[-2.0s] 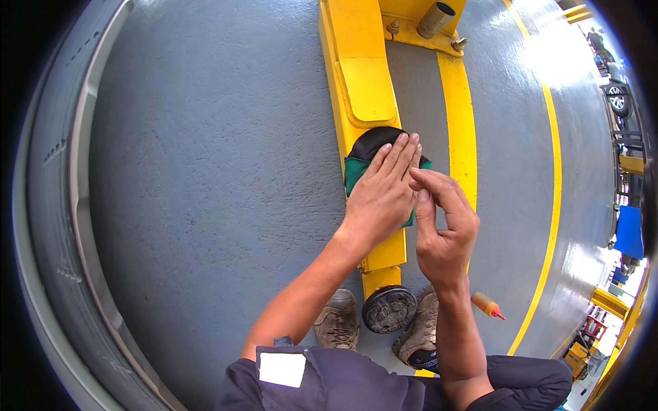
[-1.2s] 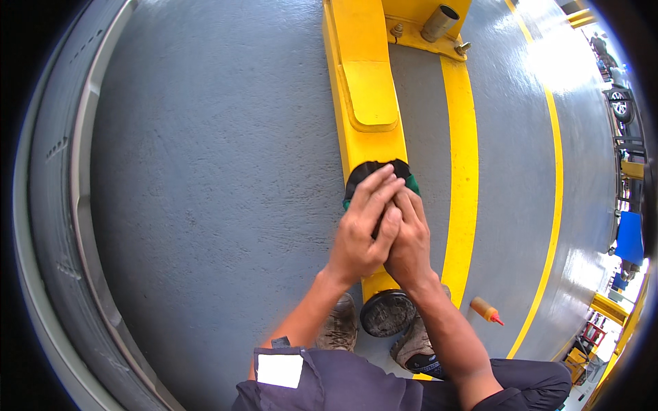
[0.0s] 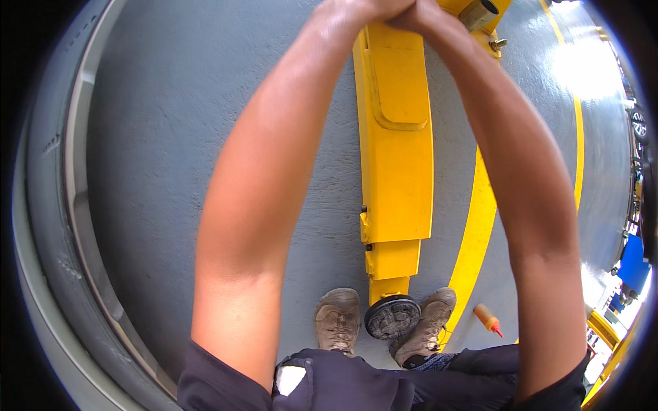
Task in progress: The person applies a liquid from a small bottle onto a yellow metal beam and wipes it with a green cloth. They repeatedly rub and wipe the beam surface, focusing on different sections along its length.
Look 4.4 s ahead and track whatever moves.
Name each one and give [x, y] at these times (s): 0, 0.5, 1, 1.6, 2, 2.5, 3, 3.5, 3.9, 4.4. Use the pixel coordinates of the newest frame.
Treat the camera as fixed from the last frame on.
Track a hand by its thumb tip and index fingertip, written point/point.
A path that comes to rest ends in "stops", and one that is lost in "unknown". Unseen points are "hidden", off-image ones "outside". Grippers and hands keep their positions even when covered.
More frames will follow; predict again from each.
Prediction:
green, black and blue cloth: [398, 79] [394, 79] [397, 47] [400, 14] [412, 19] [394, 61] [429, 22] [389, 63] outside [410, 125]
left hand: outside [446, 100]/[412, 52] outside [438, 38]/[419, 7] outside [429, 78]/[423, 53] outside [435, 78]/[411, 41] [440, 16]/outside [439, 201]/[418, 143]
right hand: [362, 15]/outside [380, 133]/[401, 58] [352, 27]/outside [387, 59]/[386, 11] [388, 8]/outside [393, 105]/[395, 46] [412, 14]/outside [380, 93]/[386, 42] [384, 33]/outside [409, 160]/[409, 114]

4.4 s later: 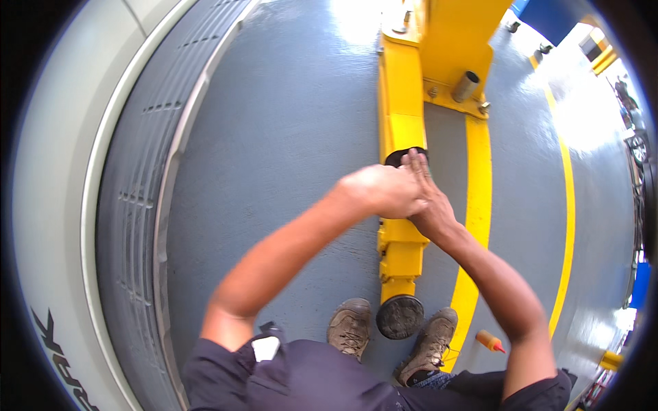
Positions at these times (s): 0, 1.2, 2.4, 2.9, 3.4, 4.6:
green, black and blue cloth: [405, 166] [411, 199] [420, 195] [414, 182] [417, 180] [411, 208]
left hand: [423, 205]/[410, 176] [305, 121]/[307, 99] [426, 210]/[412, 185] [415, 183]/[400, 165] [417, 186]/[405, 168] [414, 218]/[409, 196]
right hand: [406, 192]/[404, 159] [421, 199]/[422, 177] [400, 218]/[396, 191] [392, 209]/[387, 186] [396, 208]/[391, 186] [397, 231]/[397, 202]

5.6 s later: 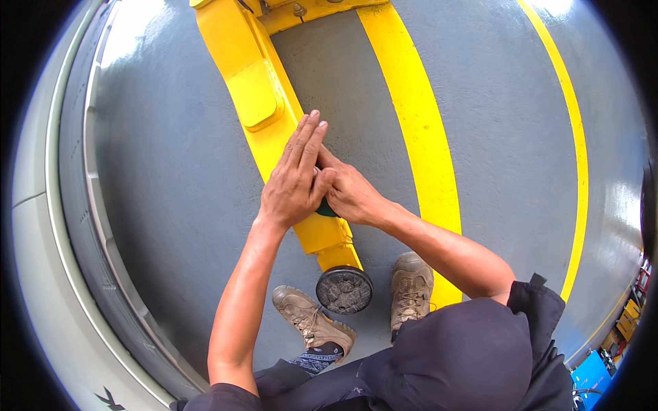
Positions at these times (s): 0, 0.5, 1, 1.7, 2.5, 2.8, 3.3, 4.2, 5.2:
green, black and blue cloth: [325, 195] [278, 75] [283, 78] [254, 87] [254, 82] [262, 111] [313, 191] [445, 206] [378, 170]
left hand: [338, 169]/[323, 123] [344, 179]/[334, 130] [329, 175]/[335, 149] [330, 175]/[335, 150] [340, 166]/[343, 148] [310, 169]/[306, 153] [228, 193]/[240, 174] [439, 205]/[439, 197] [359, 143]/[389, 138]
right hand: [309, 172]/[307, 130] [278, 54]/[276, 47] [279, 64]/[282, 53] [246, 90]/[231, 77] [248, 86]/[230, 73] [261, 123]/[240, 105] [327, 211]/[294, 203] [494, 207]/[477, 194] [471, 279]/[484, 272]

